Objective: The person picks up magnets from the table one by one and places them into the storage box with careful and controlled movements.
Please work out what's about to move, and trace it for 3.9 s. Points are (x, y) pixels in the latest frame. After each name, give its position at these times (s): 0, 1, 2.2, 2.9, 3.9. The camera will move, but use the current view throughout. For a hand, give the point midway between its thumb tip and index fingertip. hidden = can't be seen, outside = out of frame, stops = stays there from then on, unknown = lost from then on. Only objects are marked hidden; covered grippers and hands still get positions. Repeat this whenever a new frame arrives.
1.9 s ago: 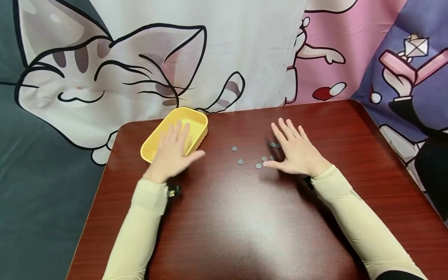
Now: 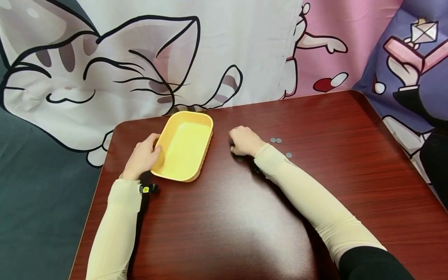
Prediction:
yellow plastic storage box: (182, 146) (208, 165) stops
gray disc magnet: (231, 144) (240, 146) (222, 170) stops
left hand: (160, 139) (183, 166) (193, 159) stops
right hand: (233, 146) (238, 148) (215, 171) (217, 164) (242, 149)

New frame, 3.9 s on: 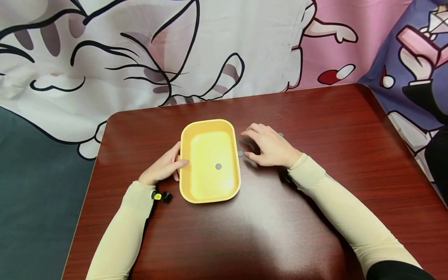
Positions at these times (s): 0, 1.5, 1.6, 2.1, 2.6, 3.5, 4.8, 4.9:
gray disc magnet: (241, 154) (243, 154) (247, 152) (234, 164) (224, 176) (221, 179) stops
right hand: (243, 145) (246, 155) (248, 153) (235, 165) (225, 177) (217, 176) (243, 156) (246, 157)

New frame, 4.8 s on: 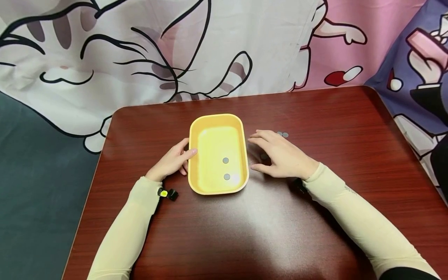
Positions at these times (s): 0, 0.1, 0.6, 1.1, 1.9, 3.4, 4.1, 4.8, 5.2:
gray disc magnet: (263, 157) (263, 157) (263, 157) (263, 156) (250, 147) (231, 154) stops
right hand: (249, 155) (252, 155) (262, 158) (265, 159) (251, 149) (227, 151) (224, 152) (240, 149) (259, 148)

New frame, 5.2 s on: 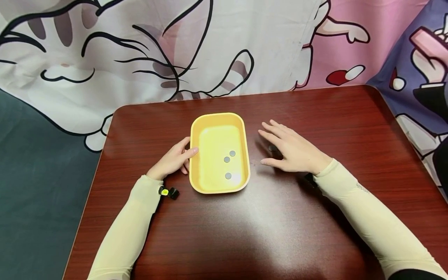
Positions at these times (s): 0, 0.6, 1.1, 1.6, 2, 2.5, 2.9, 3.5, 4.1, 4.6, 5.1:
gray disc magnet: hidden hidden (296, 151) (297, 153) (281, 155) (253, 157) (236, 161) (231, 169) stops
right hand: (261, 147) (285, 153) (297, 152) (298, 156) (284, 156) (252, 159) (235, 163) (228, 169) (222, 170) (225, 165) unknown

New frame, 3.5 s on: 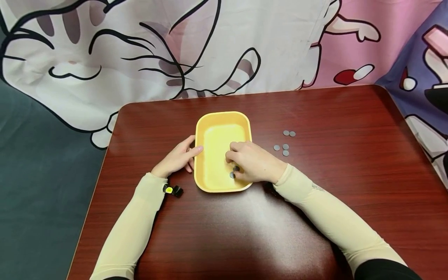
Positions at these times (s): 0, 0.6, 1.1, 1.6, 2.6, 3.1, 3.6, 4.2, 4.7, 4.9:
gray disc magnet: (277, 148) (277, 148) (277, 148) (277, 148) (277, 148) (277, 148) (275, 152) (270, 156) (263, 157) (256, 159)

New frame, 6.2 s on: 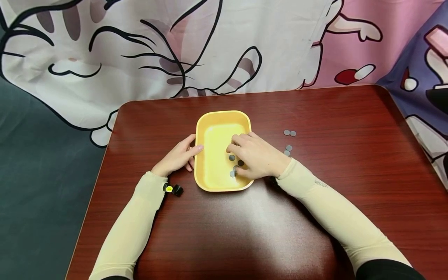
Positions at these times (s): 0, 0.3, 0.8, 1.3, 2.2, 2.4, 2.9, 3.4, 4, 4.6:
gray disc magnet: (289, 148) (289, 148) (289, 148) (289, 148) (289, 148) (287, 154) (288, 154) (291, 155) (286, 156) (258, 162)
right hand: (232, 162) (230, 163) (232, 159) (252, 152) (287, 157) (290, 158) (291, 158) (295, 159) (290, 157) (256, 164)

